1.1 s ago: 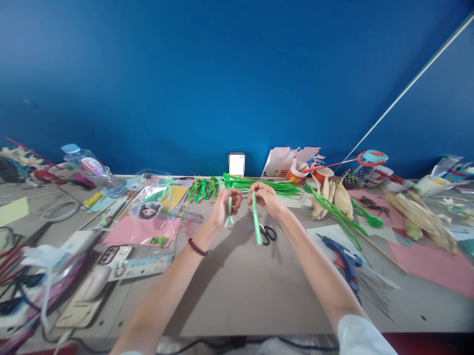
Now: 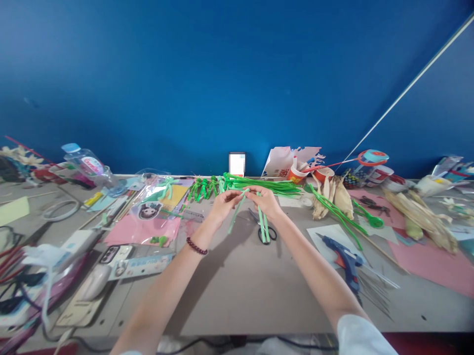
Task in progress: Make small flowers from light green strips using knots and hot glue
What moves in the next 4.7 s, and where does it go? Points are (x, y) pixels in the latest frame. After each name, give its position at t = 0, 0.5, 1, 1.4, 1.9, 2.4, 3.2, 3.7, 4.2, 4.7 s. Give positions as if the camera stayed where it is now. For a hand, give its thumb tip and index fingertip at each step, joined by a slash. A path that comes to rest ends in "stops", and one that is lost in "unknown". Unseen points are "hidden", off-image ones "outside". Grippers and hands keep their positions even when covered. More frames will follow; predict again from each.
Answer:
light green strips: (249, 195) (249, 196) (249, 196) (248, 197) (243, 193) (243, 192) (240, 192) (239, 192) (239, 192) (235, 188)
left hand: (245, 197)/(244, 196) (247, 199)/(245, 198) (246, 200)/(244, 203) (243, 199)/(240, 193) (236, 196)/(232, 188) (234, 194)/(228, 186) (238, 195)/(234, 195) (236, 191)/(234, 195) (226, 186)/(229, 188) (204, 178)/(204, 183)
right hand: (245, 193)/(243, 190) (250, 193)/(246, 191) (248, 192)/(243, 190) (261, 193)/(253, 186) (268, 185)/(263, 177) (268, 186)/(262, 177) (253, 193)/(249, 185) (245, 198)/(245, 189) (247, 198)/(245, 188) (268, 186)/(265, 188)

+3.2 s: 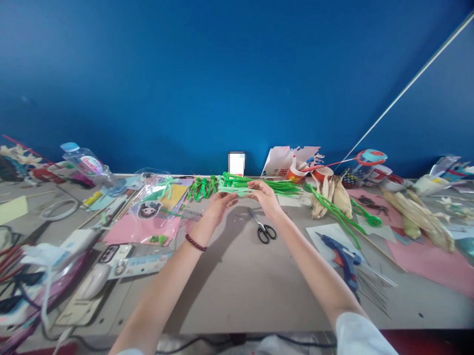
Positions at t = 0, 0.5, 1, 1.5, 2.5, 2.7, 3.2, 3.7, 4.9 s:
light green strips: (239, 191) (238, 191) (239, 192) (234, 187) (246, 192) (245, 193) (240, 197) (240, 197) (241, 203)
left hand: (237, 194)/(234, 194) (235, 190)/(233, 194) (226, 185)/(228, 187) (204, 177)/(204, 182) (236, 196)/(235, 201) (236, 193)/(235, 202) (239, 196)/(238, 204) (240, 199)/(239, 204) (238, 201)/(236, 209)
right hand: (253, 192)/(249, 185) (244, 197)/(245, 188) (247, 198)/(245, 187) (268, 185)/(264, 187) (263, 186)/(260, 189) (255, 191)/(252, 191) (245, 195)/(240, 200) (243, 197)/(242, 200) (242, 200)/(239, 203)

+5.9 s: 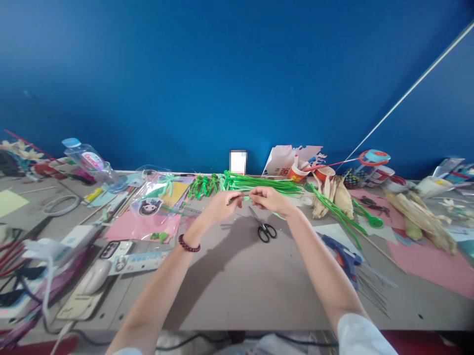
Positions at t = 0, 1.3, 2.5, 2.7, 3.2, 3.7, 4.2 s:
light green strips: (246, 198) (242, 208) (244, 199) (242, 194) (243, 192) (244, 189) (242, 194)
left hand: (243, 198)/(243, 206) (246, 208)/(239, 210) (244, 198)/(245, 199) (240, 196)/(243, 198) (238, 191)/(239, 192) (244, 192)/(243, 188) (246, 194)/(245, 185)
right hand: (248, 197)/(249, 199) (250, 202)/(247, 206) (248, 197)/(248, 197) (248, 194)/(247, 195) (246, 190)/(243, 188) (246, 189)/(247, 189) (248, 192)/(246, 192)

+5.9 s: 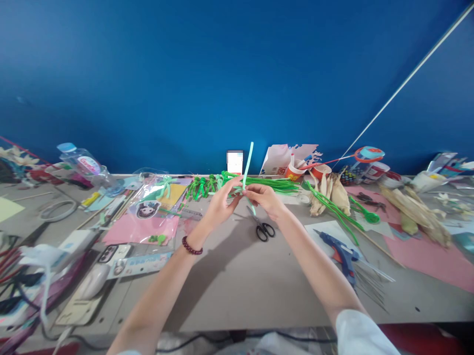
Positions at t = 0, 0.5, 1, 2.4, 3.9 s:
left hand: (241, 195)/(245, 181) (237, 198)/(244, 182) (238, 195)/(242, 195) (237, 191)/(237, 187) (242, 192)/(239, 198)

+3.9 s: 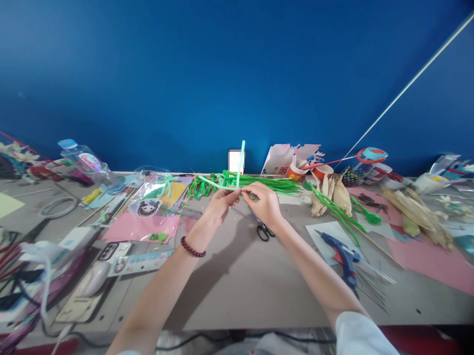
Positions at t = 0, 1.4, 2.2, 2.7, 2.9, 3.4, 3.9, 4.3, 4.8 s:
right hand: (245, 192)/(240, 193) (247, 190)/(241, 190) (245, 190)/(241, 190) (247, 186)/(247, 191) (248, 184)/(249, 189) (250, 185)/(251, 188) (246, 187)/(251, 200) (245, 187)/(249, 201) (247, 186)/(255, 200)

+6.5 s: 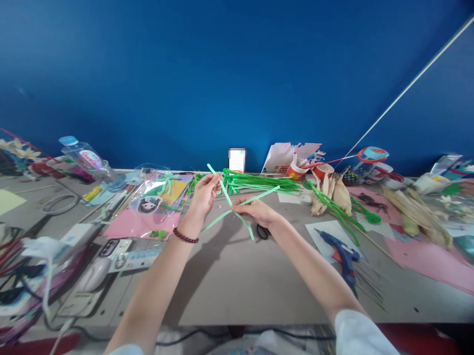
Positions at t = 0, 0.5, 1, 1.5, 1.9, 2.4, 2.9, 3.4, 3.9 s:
light green strips: (233, 207) (238, 199) (247, 187) (251, 185) (262, 177) (251, 183) (240, 192) (242, 192) (239, 196)
left hand: (221, 176)/(217, 177) (218, 174)/(224, 177) (248, 197)/(249, 193) (251, 194)/(249, 202) (262, 205)/(260, 212) (236, 191)/(238, 191) (243, 193)/(241, 199) (244, 195)/(241, 200) (244, 198)/(238, 202)
right hand: (231, 209)/(233, 210) (239, 199)/(240, 199) (246, 185)/(248, 189) (250, 183)/(253, 188) (262, 173)/(264, 178) (253, 181)/(254, 183) (241, 193)/(242, 194) (242, 190)/(244, 196) (256, 176)/(259, 181)

